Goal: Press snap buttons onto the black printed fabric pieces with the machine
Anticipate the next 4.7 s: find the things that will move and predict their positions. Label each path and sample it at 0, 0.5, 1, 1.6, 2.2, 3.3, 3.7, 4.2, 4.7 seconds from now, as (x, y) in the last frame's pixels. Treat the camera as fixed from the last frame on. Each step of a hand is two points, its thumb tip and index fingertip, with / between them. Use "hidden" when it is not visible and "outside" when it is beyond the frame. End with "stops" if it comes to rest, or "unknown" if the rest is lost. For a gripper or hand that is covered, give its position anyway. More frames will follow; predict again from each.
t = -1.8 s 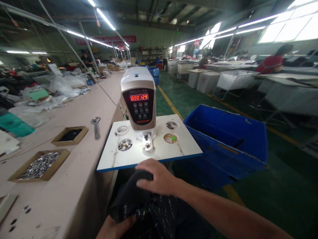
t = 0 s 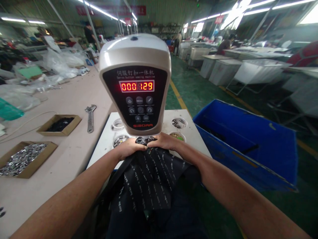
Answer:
black printed fabric piece: (148, 176) (148, 173) (148, 173) (148, 175) (147, 172) (152, 168) stops

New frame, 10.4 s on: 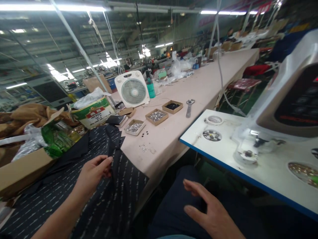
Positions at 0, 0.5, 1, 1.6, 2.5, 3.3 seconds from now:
black printed fabric piece: (117, 186) (161, 181) (176, 185) (173, 194) (188, 205) (191, 203)
left hand: (112, 158)/(109, 162) (175, 150)/(171, 138) (204, 158)/(217, 126) (185, 162)/(190, 165) (207, 174)/(209, 160) (215, 174)/(213, 179)
right hand: (188, 205)/(187, 182) (186, 165)/(180, 163) (210, 167)/(198, 158) (217, 190)/(212, 186) (230, 183)/(225, 179) (226, 194)/(216, 168)

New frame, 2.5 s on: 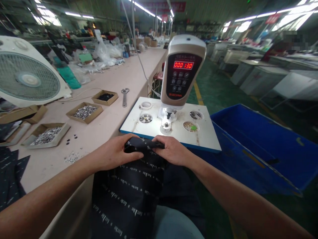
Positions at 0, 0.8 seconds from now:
left hand: (138, 151)/(140, 139) (143, 148)/(144, 153)
right hand: (155, 149)/(152, 149) (152, 159)/(144, 143)

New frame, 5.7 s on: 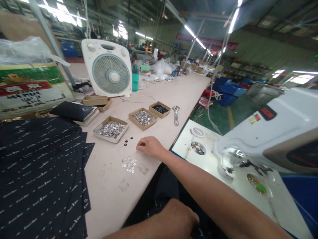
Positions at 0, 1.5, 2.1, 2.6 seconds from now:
black printed fabric piece: (166, 196) outside outside outside
small snap button: (137, 148) outside outside hidden
left hand: outside/(192, 233) outside outside outside
right hand: (139, 148)/(138, 149) outside outside outside

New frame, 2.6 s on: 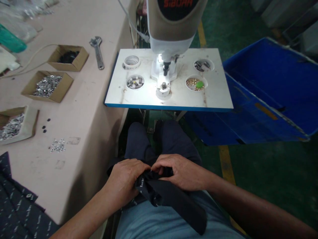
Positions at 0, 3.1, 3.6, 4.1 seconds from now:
black printed fabric piece: (161, 191) hidden hidden (148, 164)

